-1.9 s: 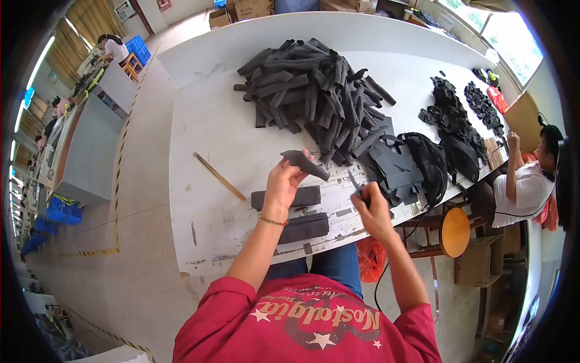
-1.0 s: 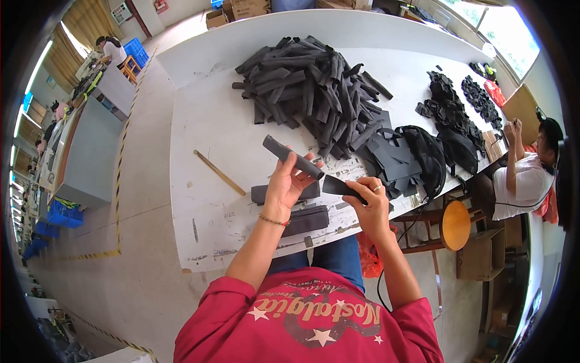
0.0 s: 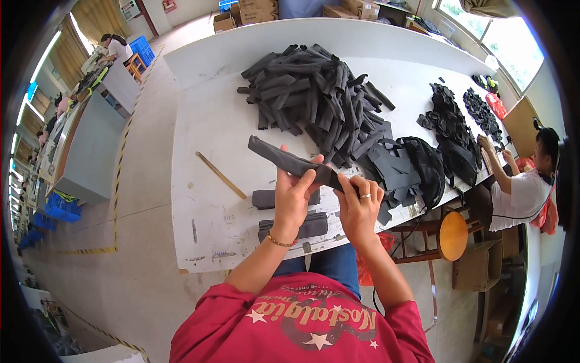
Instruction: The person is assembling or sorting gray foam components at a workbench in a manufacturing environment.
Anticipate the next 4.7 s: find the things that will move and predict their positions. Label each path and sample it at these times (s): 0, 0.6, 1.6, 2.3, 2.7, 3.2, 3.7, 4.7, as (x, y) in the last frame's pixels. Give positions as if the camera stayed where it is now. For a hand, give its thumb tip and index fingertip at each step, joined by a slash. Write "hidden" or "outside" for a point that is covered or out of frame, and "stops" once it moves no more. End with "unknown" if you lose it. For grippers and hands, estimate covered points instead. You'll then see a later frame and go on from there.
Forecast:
gray fabric sleeve: (289, 161) (293, 166) (290, 163) (285, 161) (285, 172) (286, 168) (294, 173) (267, 164)
flat dark gray insert strip: (342, 183) (335, 196) hidden hidden hidden hidden hidden hidden
left hand: (312, 169)/(288, 147) (314, 166)/(319, 154) (296, 149)/(308, 158) (289, 152)/(306, 149) (293, 166)/(311, 165) (292, 157)/(308, 157) (301, 167)/(318, 166) (263, 151)/(281, 145)
right hand: (341, 191)/(342, 176) (329, 198)/(338, 183) (327, 207)/(331, 201) (329, 199)/(332, 193) (328, 201)/(326, 195) (329, 201)/(328, 197) (333, 204)/(332, 202) (354, 182)/(350, 179)

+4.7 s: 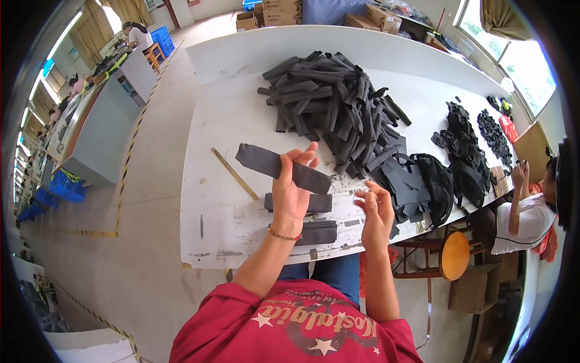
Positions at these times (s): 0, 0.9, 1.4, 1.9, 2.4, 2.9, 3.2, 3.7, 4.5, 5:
gray fabric sleeve: (284, 169) (322, 194) (323, 198) (320, 199) (322, 198) (321, 199) (310, 196) (296, 203) stops
gray fabric sleeve: hidden hidden hidden hidden hidden hidden hidden hidden (310, 111) (321, 134)
flat dark gray insert strip: (391, 228) (391, 228) (391, 228) (391, 228) (391, 228) (391, 228) (391, 228) (391, 228) (375, 214) (384, 201)
left hand: (282, 155)/(299, 151) (293, 171)/(297, 164) (302, 181)/(302, 183) (304, 184)/(305, 184) (295, 187)/(296, 178) (289, 184)/(286, 172) (279, 183)/(276, 176) (274, 193)/(270, 189) (319, 108)/(317, 107) (332, 136)/(334, 138)
right hand: (367, 194)/(363, 191) (361, 195)/(362, 200) (363, 199)/(363, 204) (357, 199)/(359, 204) (360, 198)/(361, 201) (358, 196)/(353, 198) (347, 193)/(348, 193) (327, 198)/(334, 193) (371, 230)/(374, 221) (372, 216)/(381, 210)

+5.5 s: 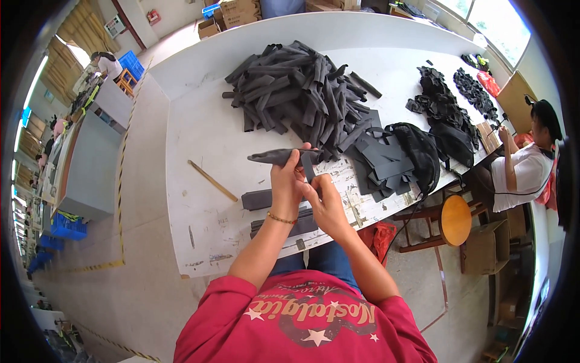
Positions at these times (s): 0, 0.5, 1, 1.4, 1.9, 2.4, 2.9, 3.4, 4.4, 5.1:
gray fabric sleeve: (284, 157) (276, 160) (287, 164) (288, 161) (283, 158) (283, 158) (280, 159) (274, 163) (280, 170) (279, 173)
flat dark gray insert strip: (311, 174) (342, 176) (338, 174) (334, 171) (330, 170) (325, 168) (324, 172) hidden hidden hidden
left hand: (297, 151)/(300, 151) (277, 152)/(281, 151) (290, 156)/(295, 153) (290, 151)/(295, 149) (290, 153)/(291, 145) (288, 152)/(290, 145) (295, 156)/(292, 144) (294, 158)/(308, 159) (286, 161)/(301, 160) (291, 168)/(306, 167)
right hand: (305, 188)/(314, 188) (344, 182)/(346, 163) (343, 179)/(334, 167) (349, 180)/(337, 164) (347, 175)/(337, 164) (343, 173)/(336, 161) (327, 178)/(326, 161) (311, 192)/(314, 179) (328, 196)/(324, 194) (321, 195)/(322, 190)

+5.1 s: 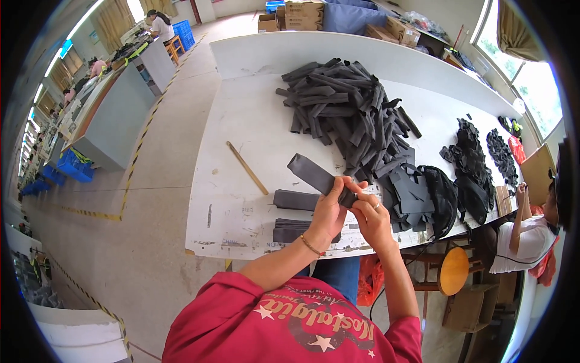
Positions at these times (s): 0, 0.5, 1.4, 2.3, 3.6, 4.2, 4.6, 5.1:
gray fabric sleeve: (323, 180) (316, 174) (317, 200) (309, 227) stops
gray fabric sleeve: hidden hidden hidden hidden hidden (357, 143) (342, 162) (335, 164)
left hand: (336, 178)/(349, 182) (324, 167)/(338, 168) (290, 180)/(297, 175) (297, 235)/(302, 220) (352, 129)/(352, 133) (363, 150)/(358, 151) (349, 167)/(349, 164) (340, 171)/(345, 167)
right hand: (353, 211)/(357, 206) (350, 189)/(344, 189) (347, 204)/(350, 204) (324, 223)/(326, 215) (415, 223)/(413, 209) (383, 200)/(388, 195) (360, 181)/(366, 182) (351, 189)/(358, 194)

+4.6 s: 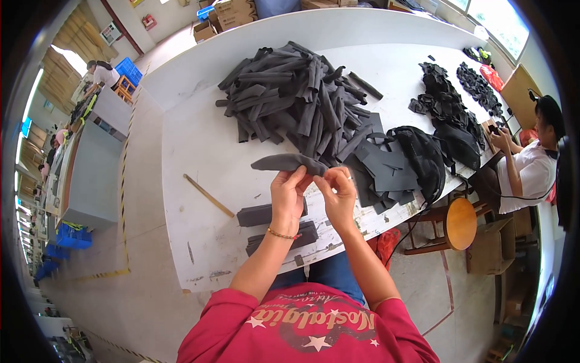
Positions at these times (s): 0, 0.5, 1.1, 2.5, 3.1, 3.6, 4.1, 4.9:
gray fabric sleeve: (291, 163) (284, 168) (277, 170) (283, 178) (283, 176) (284, 171) stops
flat dark gray insert strip: hidden hidden hidden (381, 186) (383, 177) (358, 199) (347, 198) (339, 199)
left hand: (301, 166)/(300, 162) (292, 174)/(296, 168) (279, 167)/(284, 166) (286, 173)/(293, 173) (285, 172)/(294, 171) (289, 167)/(295, 166) (291, 167)/(294, 165) (294, 168)/(296, 167)
right hand: (318, 177)/(324, 176) (310, 189)/(319, 193) (396, 195)/(395, 185) (369, 194)/(377, 186) (369, 181)/(382, 172) (346, 212)/(350, 184) (338, 212)/(344, 190) (334, 206)/(335, 192)

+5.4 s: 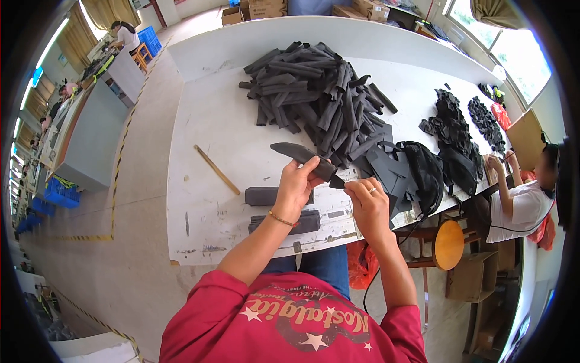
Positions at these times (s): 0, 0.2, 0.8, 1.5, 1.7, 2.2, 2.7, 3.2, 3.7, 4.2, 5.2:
gray fabric sleeve: (305, 158) (308, 159) (307, 154) (304, 156) (301, 164) (291, 159) (285, 162) (273, 146) (286, 160) (290, 167) (289, 164)
left hand: (316, 157)/(316, 157) (319, 159)/(319, 159) (327, 160)/(322, 157) (330, 169)/(321, 157) (318, 158)/(330, 160) (303, 152)/(318, 156) (309, 164)/(323, 168) (300, 148)/(315, 145) (287, 144)/(305, 138) (289, 154)/(305, 148) (282, 147)/(303, 139)
right hand: (349, 191)/(349, 187) (350, 190)/(351, 186) (350, 188)/(352, 179) (331, 186)/(339, 176) (330, 199)/(337, 184) (327, 204)/(332, 198) (322, 191)/(323, 188) (316, 194)/(325, 176) (331, 190)/(336, 188) (330, 188)/(334, 188) (341, 181)/(345, 176)

